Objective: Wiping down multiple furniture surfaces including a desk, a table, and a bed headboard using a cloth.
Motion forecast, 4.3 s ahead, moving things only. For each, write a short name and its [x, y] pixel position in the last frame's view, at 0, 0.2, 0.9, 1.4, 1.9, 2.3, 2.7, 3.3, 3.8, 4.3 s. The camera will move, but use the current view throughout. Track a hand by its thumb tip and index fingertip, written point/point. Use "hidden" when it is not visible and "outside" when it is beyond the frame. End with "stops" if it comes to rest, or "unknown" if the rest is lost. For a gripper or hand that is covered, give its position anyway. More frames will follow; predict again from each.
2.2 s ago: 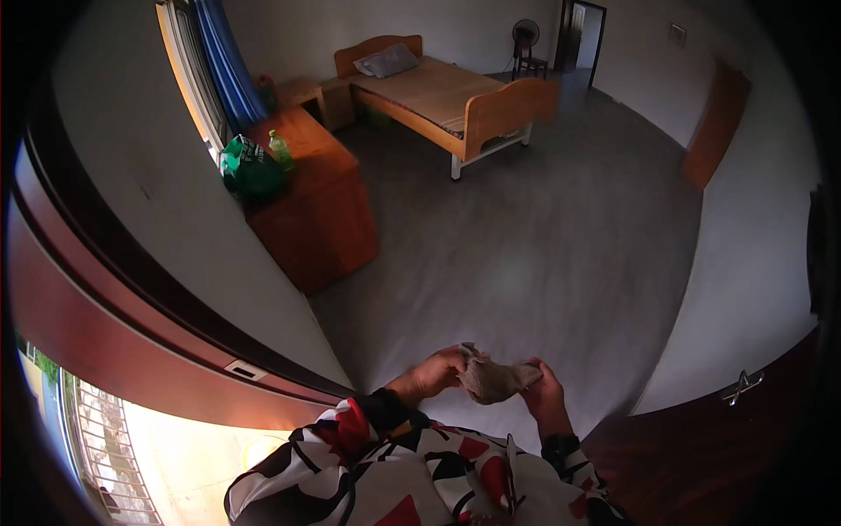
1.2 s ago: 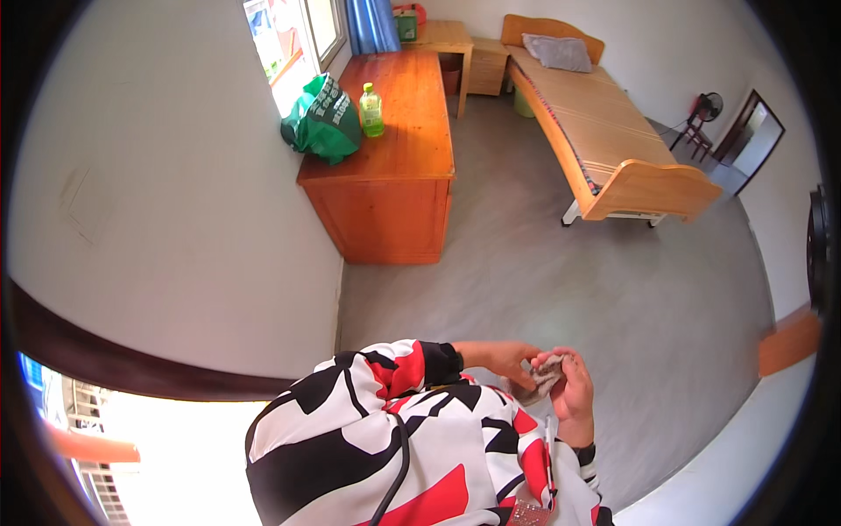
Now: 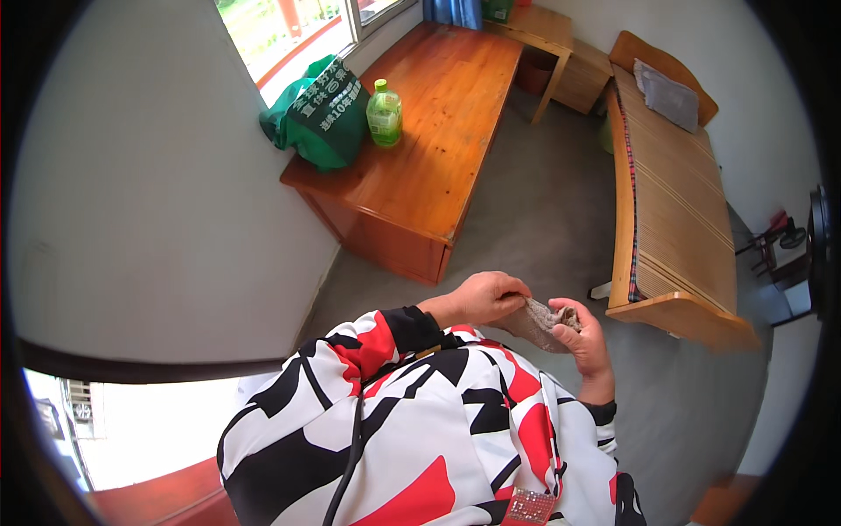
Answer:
grey-beige cloth: [541, 325] [555, 302] [561, 231] [542, 150] [520, 124] [515, 124] [511, 130] [440, 155] [423, 189] [470, 113]
left hand: [520, 300]/[526, 293] [538, 289]/[537, 284] [552, 227]/[547, 229] [522, 151]/[529, 137] [496, 118]/[492, 111] [494, 139]/[487, 130] [477, 144]/[476, 143] [397, 175]/[373, 168] [436, 320]/[420, 323] [422, 217]/[416, 217]
right hand: [554, 325]/[554, 304] [572, 304]/[567, 292] [574, 199]/[570, 196] [548, 134]/[542, 130] [538, 111]/[529, 110] [521, 95]/[515, 94] [521, 87]/[517, 88] [450, 103]/[444, 92] [417, 227]/[400, 211] [448, 137]/[444, 122]

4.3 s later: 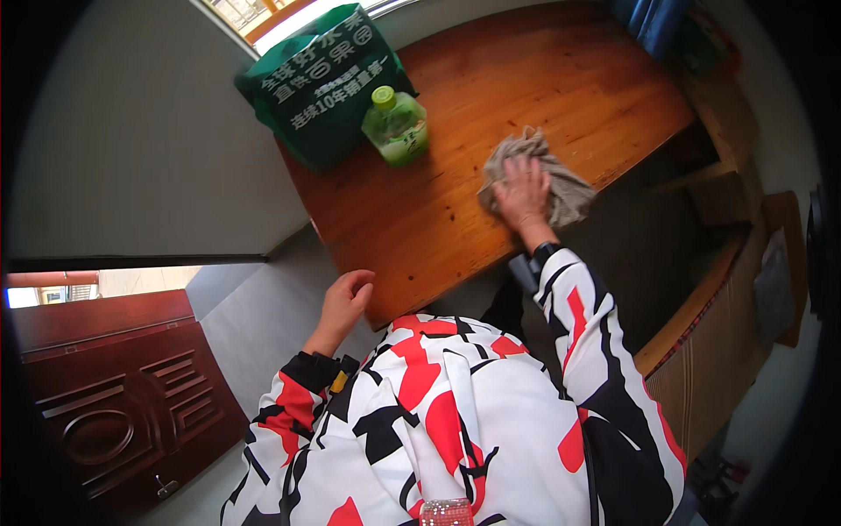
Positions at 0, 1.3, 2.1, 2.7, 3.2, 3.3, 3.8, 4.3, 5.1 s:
grey-beige cloth: [536, 181] [635, 98] [563, 33] [568, 37] outside outside [497, 39] [600, 17] [622, 51]
left hand: [368, 283]/[368, 273] [521, 122]/[522, 111] [502, 92]/[480, 77] [511, 91]/[484, 77] [517, 89]/[489, 75] [520, 86]/[492, 72] [510, 90]/[485, 75] [503, 94]/[480, 76] [495, 95]/[472, 77]
right hand: [497, 182]/[507, 158] [623, 114]/[621, 95] [548, 50]/[538, 32] [547, 63]/[537, 50] [564, 6]/outside [570, 5]/outside [497, 59]/[482, 48] [593, 25]/[593, 14] [607, 63]/[601, 49]

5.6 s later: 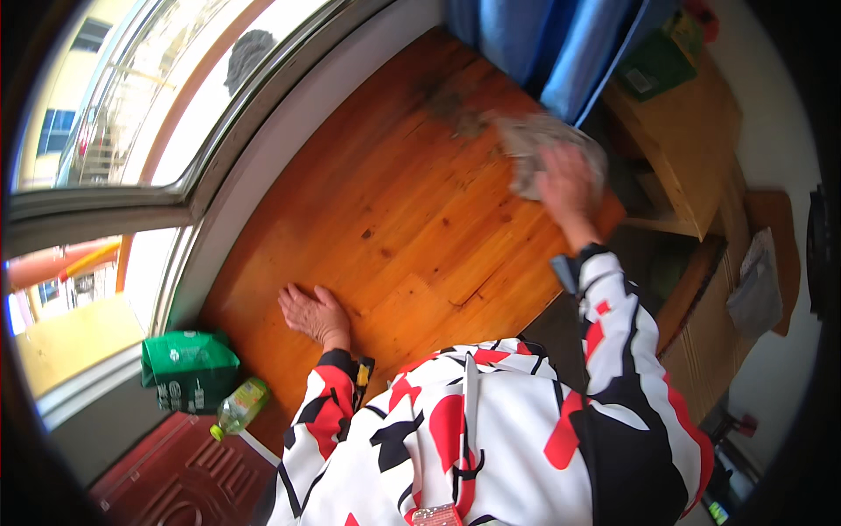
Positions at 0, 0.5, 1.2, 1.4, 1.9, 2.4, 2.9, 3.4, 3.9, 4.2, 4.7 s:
grey-beige cloth: [549, 155] [472, 253] [366, 229] [365, 162] [327, 305] [352, 331] [462, 284] [519, 275] [491, 290] [567, 205] [463, 341]
green drink bottle: [242, 408] [242, 408] [242, 408] [242, 408] [242, 408] [242, 408] [242, 408] [244, 392] [279, 404] [329, 376] [326, 420]
left hand: [317, 286]/[288, 282] [326, 286]/[300, 277] [311, 366]/[290, 360] [315, 367]/[291, 360] [315, 369]/[291, 362] [308, 365]/[287, 360] [256, 417]/[222, 424] [226, 389]/[209, 380] [251, 390]/[243, 377] [312, 347]/[295, 329] [296, 378]/[246, 354]
right hand: [544, 171]/[545, 146] [475, 266]/[460, 249] [366, 244]/[348, 220] [332, 181]/[333, 156] [351, 323]/[329, 316] [370, 365]/[348, 356] [421, 297]/[415, 274] [507, 291]/[506, 269] [476, 305]/[468, 283] [531, 204]/[538, 176] [449, 380]/[430, 368]

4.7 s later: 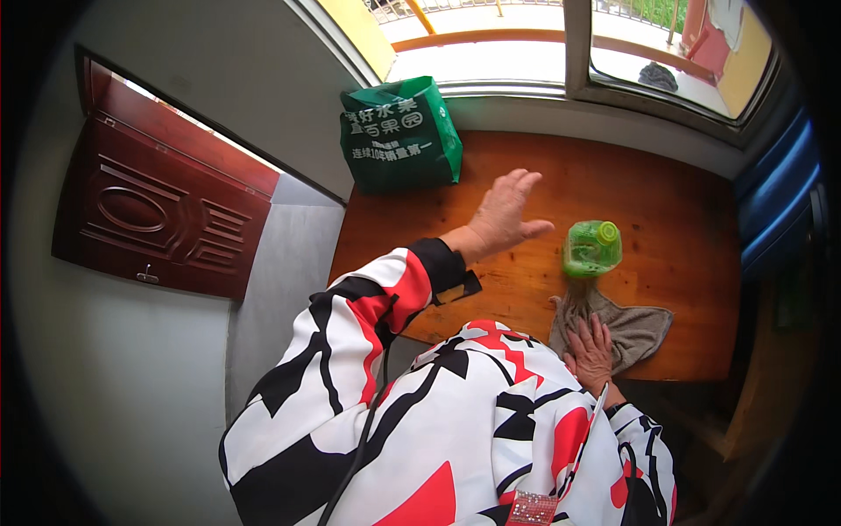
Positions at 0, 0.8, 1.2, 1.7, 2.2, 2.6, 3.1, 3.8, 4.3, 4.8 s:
grey-beige cloth: [610, 331] [572, 342] [562, 335] [506, 209] [528, 162] [401, 147] [430, 207] [518, 163] [515, 216] [421, 256]
green printed tote bag: [399, 135] [418, 137] [410, 170] [360, 286] [364, 297] [377, 303] [375, 298] [370, 287] [413, 161] [394, 130]
left hand: [546, 224]/[534, 172] [408, 131]/[400, 85] [404, 178]/[398, 165] [346, 295]/[339, 290] [359, 329]/[358, 312] [365, 327]/[370, 316] [375, 326]/[372, 308] [358, 297]/[356, 288] [397, 155]/[386, 150] [376, 121]/[360, 84]
right hand: [566, 352]/[570, 330] [532, 350]/[537, 330] [529, 332]/[525, 317] [520, 227]/[526, 206] [503, 178]/[512, 162] [396, 159]/[392, 150] [448, 209]/[436, 201] [519, 194]/[511, 177] [521, 242]/[518, 227] [440, 266]/[429, 257]

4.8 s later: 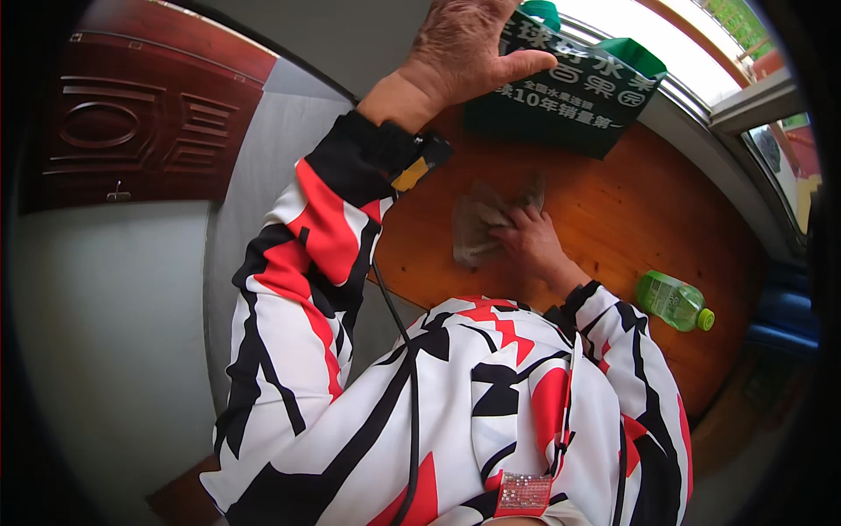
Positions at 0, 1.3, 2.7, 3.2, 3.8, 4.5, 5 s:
grey-beige cloth: [491, 224] [542, 300] [619, 317] [573, 278] [601, 397] [516, 299] [660, 311]
green drink bottle: [673, 301] [673, 301] [648, 266] [481, 133] [525, 239] stops
green printed tote bag: [559, 85] [514, 52] stops
left hand: [530, 56]/outside [449, 282]/[463, 274] [662, 253]/[674, 226] [480, 95]/[473, 62] [571, 398]/[579, 390] [482, 221]/[547, 244] [512, 272]/[531, 241]
right hand: [508, 237]/[497, 223] [543, 334]/[540, 317] [606, 345]/[615, 331] [549, 313]/[561, 293] [501, 433]/[502, 427] [523, 317]/[522, 295] [639, 329]/[658, 315]

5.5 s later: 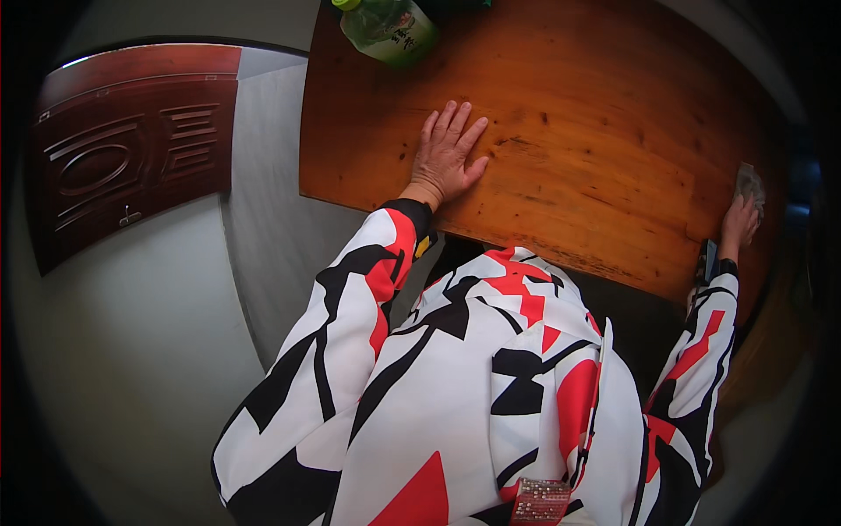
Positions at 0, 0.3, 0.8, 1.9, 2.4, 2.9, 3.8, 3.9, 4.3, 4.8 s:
grey-beige cloth: [749, 191] [569, 92] [691, 156] [727, 197] [797, 249] [751, 93] [791, 211] [784, 207] [753, 201] [662, 182]
left hand: [485, 156]/[488, 116] [489, 155]/[490, 116] [368, 155]/[350, 133] [589, 162]/[609, 146] [701, 118]/[705, 91] [710, 135]/[710, 97] [722, 126]/[722, 92] [722, 123]/[722, 89] [733, 219]/[761, 179] [647, 172]/[659, 155]
right hand: [739, 193]/[751, 187] [575, 126]/[575, 97] [667, 168]/[681, 151] [702, 212]/[717, 194] [786, 255]/[794, 249] [747, 113]/[742, 96] [775, 233]/[786, 212] [773, 233]/[784, 209] [745, 218]/[748, 193] [725, 198]/[719, 196]

